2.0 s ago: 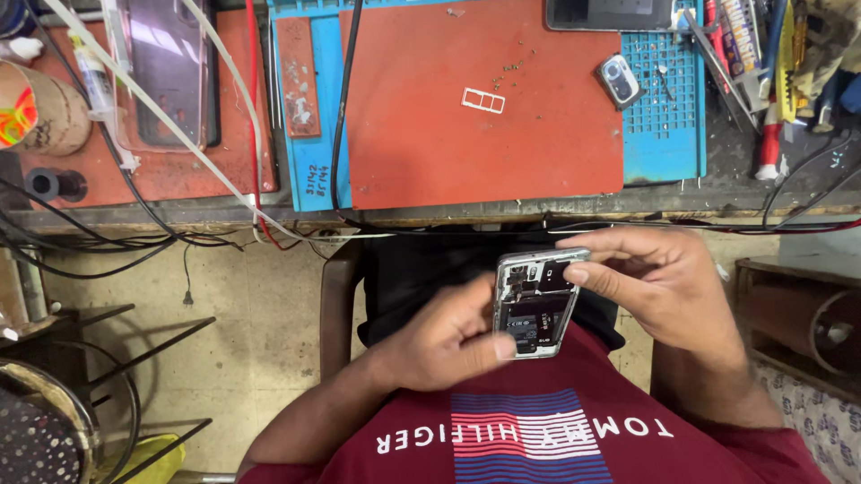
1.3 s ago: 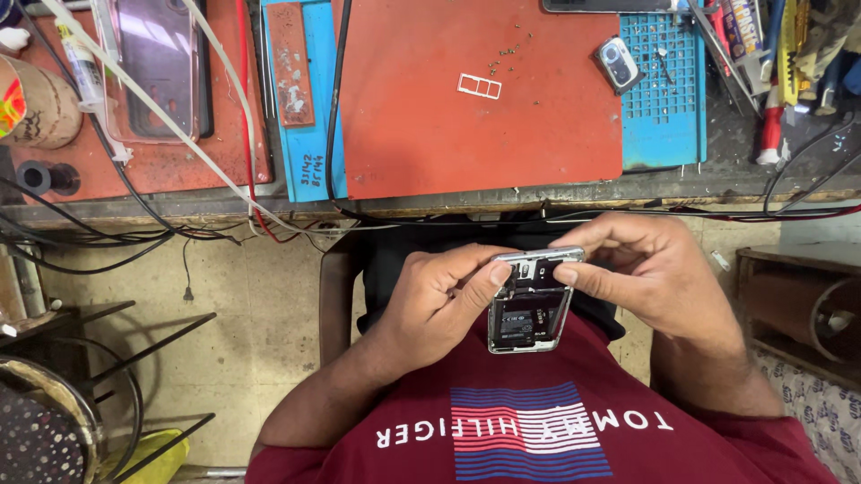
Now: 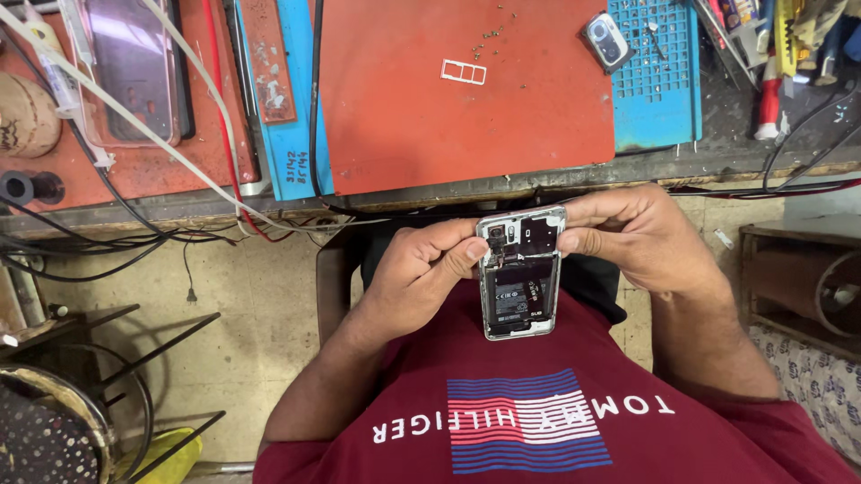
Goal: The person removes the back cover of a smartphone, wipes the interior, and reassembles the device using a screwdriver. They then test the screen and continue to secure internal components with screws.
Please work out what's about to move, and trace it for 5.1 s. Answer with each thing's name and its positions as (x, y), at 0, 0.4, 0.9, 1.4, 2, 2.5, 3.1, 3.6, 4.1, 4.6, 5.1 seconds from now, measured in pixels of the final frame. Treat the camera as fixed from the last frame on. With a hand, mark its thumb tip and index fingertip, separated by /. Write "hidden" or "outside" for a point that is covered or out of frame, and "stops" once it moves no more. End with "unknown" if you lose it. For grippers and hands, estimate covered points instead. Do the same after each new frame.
smartphone with exposed back: (521, 273) (515, 269) (481, 266) (538, 262) (529, 301) (527, 302) (526, 300) (509, 284) (504, 275) (493, 272) (495, 266)
left hand: (479, 240)/(505, 234) (472, 237)/(498, 230) (424, 247)/(444, 226) (494, 296)/(512, 254) (507, 296)/(517, 264) (506, 294)/(517, 270) (505, 278)/(518, 262) (471, 250)/(493, 234) (458, 247)/(485, 235) (454, 252)/(477, 237) (464, 280)/(485, 249)
right hand: (567, 241)/(552, 218) (559, 255)/(542, 234) (533, 311)/(506, 283) (569, 206)/(565, 161) (575, 293)/(563, 253) (572, 293)/(561, 264) (546, 269)/(557, 260) (567, 253)/(550, 240) (555, 255)/(542, 238) (541, 259)/(530, 251) (543, 280)/(535, 264)

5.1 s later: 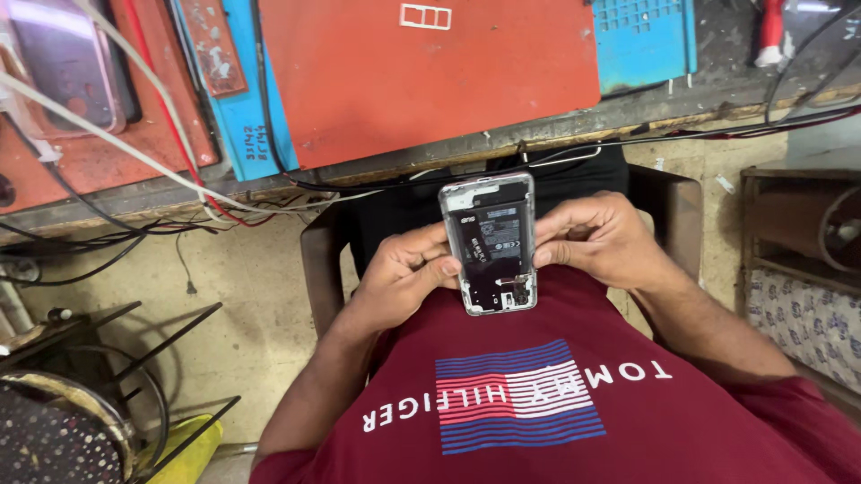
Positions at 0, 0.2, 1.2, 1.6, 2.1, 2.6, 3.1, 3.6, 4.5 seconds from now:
smartphone with exposed back: (491, 243) (492, 241) (436, 93) (413, 17) (508, 71) (502, 159) (496, 179) (502, 160) (508, 97)
left hand: (458, 261)/(479, 227) (464, 274)/(477, 221) (464, 208)/(393, 108) (444, 110)/(359, 32) (466, 111)/(432, 72) (550, 157)/(516, 116) (563, 162)/(532, 152) (510, 177)/(478, 154) (405, 117)/(435, 68)
right hand: (542, 254)/(533, 238) (541, 263)/(529, 243) (548, 183)/(532, 123) (522, 102)/(515, 26) (669, 74)/outside (583, 135)/(605, 85) (572, 150)/(586, 116) (535, 160)/(552, 117) (549, 103)/(579, 27)

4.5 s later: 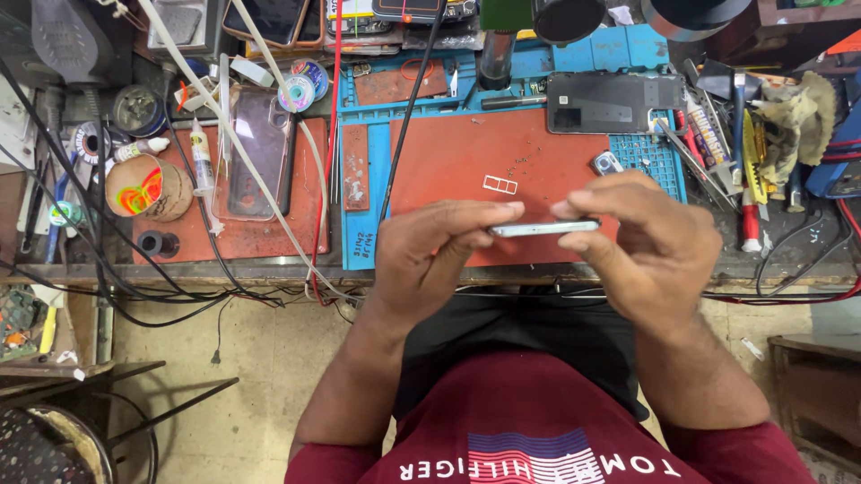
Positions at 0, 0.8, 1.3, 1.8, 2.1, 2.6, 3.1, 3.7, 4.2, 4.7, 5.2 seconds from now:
smartphone with exposed back: (543, 229) (522, 173) (516, 165) (515, 159) (512, 208) (488, 182) (503, 174) (486, 189) (494, 202) (491, 189) (497, 186)
left hand: (488, 228)/(506, 208) (472, 176)/(478, 154) (469, 170)/(478, 148) (479, 186)/(491, 143) (489, 180)/(497, 139) (482, 167)/(478, 145) (469, 170)/(489, 134) (427, 176)/(509, 150) (434, 187)/(517, 162) (437, 178)/(513, 156) (443, 170)/(512, 156)
right hand: (565, 236)/(582, 202) (562, 174)/(561, 159) (555, 176)/(548, 158) (559, 175)/(554, 131) (525, 209)/(498, 208) (530, 197)/(536, 171) (535, 206)/(546, 147) (552, 226)/(560, 191) (556, 199)/(562, 172) (554, 209)/(552, 179) (518, 297)/(510, 257)

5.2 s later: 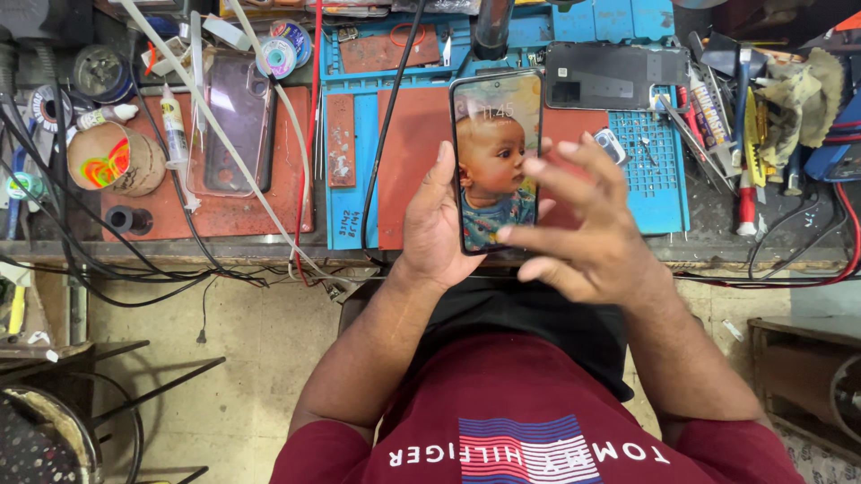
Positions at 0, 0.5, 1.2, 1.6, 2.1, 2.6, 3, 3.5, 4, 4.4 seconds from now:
smartphone with exposed back: (496, 163) (499, 168) (502, 161) (532, 180) (532, 193) (534, 200) (523, 210) (510, 225) (504, 216) (477, 206)
camera lens cover: (609, 145) (609, 145) (609, 145) (609, 145) (609, 145) (609, 145) (609, 145) (609, 145) (571, 167) (446, 202)
left hand: (439, 144)/(513, 131) (440, 146)/(515, 136) (481, 193)/(461, 125) (472, 197)/(465, 143) (478, 205)/(464, 152) (481, 209)/(469, 162) (476, 216)/(464, 166) (488, 237)/(444, 170) (485, 236)/(441, 169) (456, 257)/(433, 170)
right hand: (516, 279)/(509, 238) (562, 161)/(567, 136) (550, 238)/(561, 197) (617, 200)/(619, 175) (616, 216)/(623, 192) (617, 220)/(625, 198) (598, 238)/(604, 206) (605, 173)/(642, 133) (565, 188)/(585, 159) (454, 228)/(459, 200)

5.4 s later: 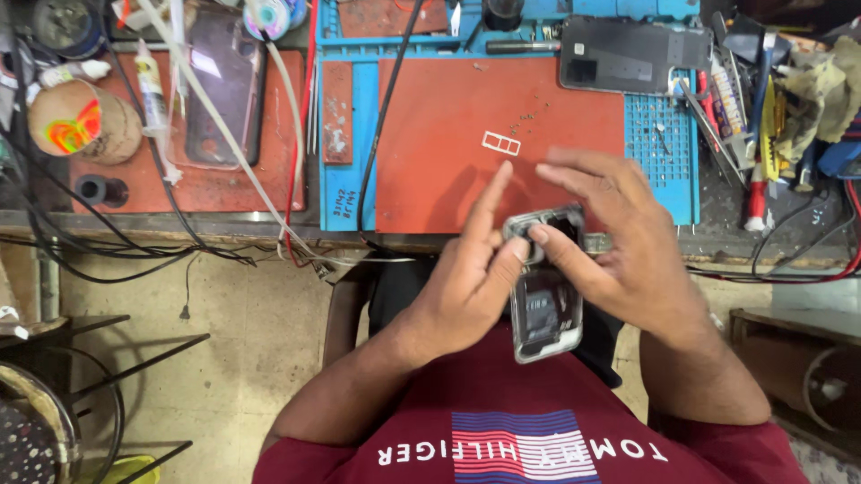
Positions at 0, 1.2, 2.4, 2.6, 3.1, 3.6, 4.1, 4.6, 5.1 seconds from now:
smartphone with exposed back: (545, 285) (524, 230) (467, 191) (469, 188) (457, 179) (464, 184) (465, 186) (512, 191) (511, 191)
camera lens cover: (526, 243) (558, 191) (557, 145) stops
red precision screwdriver: (706, 100) (706, 100) (706, 100) (729, 76) (844, 79) (648, 149) (658, 152) (678, 127) (680, 136)
left hand: (517, 245)/(499, 163) (537, 285)/(520, 165) (464, 229)/(506, 152) (468, 229)/(508, 149) (479, 228)/(509, 150) (470, 247)/(456, 120) (451, 232)/(457, 140) (497, 240)/(515, 153) (552, 248)/(557, 170)
right hand: (541, 237)/(547, 176) (549, 212)/(552, 170) (726, 105)/(733, 98) (726, 98)/(744, 90) (828, 76)/(852, 64) (619, 160)/(707, 127) (628, 160)/(721, 132) (648, 134)/(754, 99) (651, 142)/(750, 110)

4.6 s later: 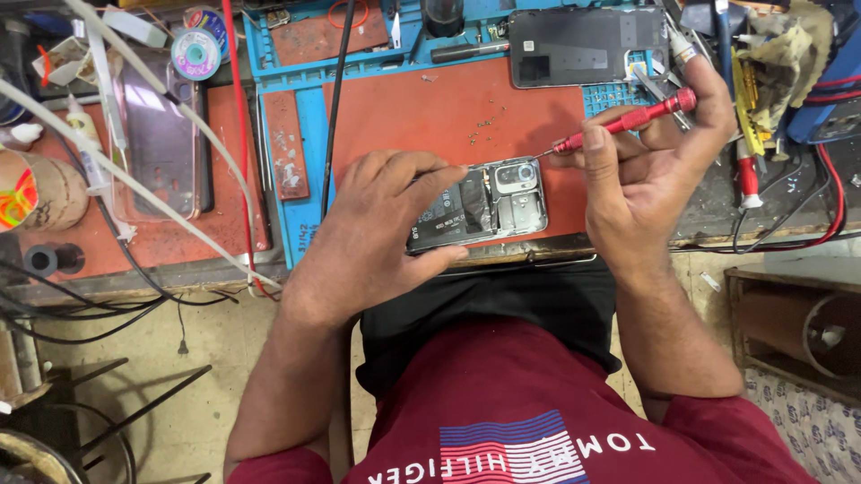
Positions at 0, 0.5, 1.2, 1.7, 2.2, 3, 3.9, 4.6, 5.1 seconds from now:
red precision screwdriver: (622, 124) (628, 127) (620, 150) (581, 162) (568, 165) (572, 168) (516, 78) (534, 81) (578, 160)
left hand: (458, 258)/(461, 169) (514, 259)/(507, 179) (507, 248)/(504, 179) (504, 246)/(503, 180) (505, 247)/(502, 176) (506, 250)/(500, 178) (472, 261)/(451, 170) stops
right hand: (597, 128)/(698, 82) (602, 136)/(696, 93) (594, 161)/(682, 119) (559, 185)/(603, 131) (549, 175)/(583, 122) (545, 189)/(592, 122) (508, 96)/(569, 25) (519, 97)/(584, 32) (560, 174)/(647, 110)

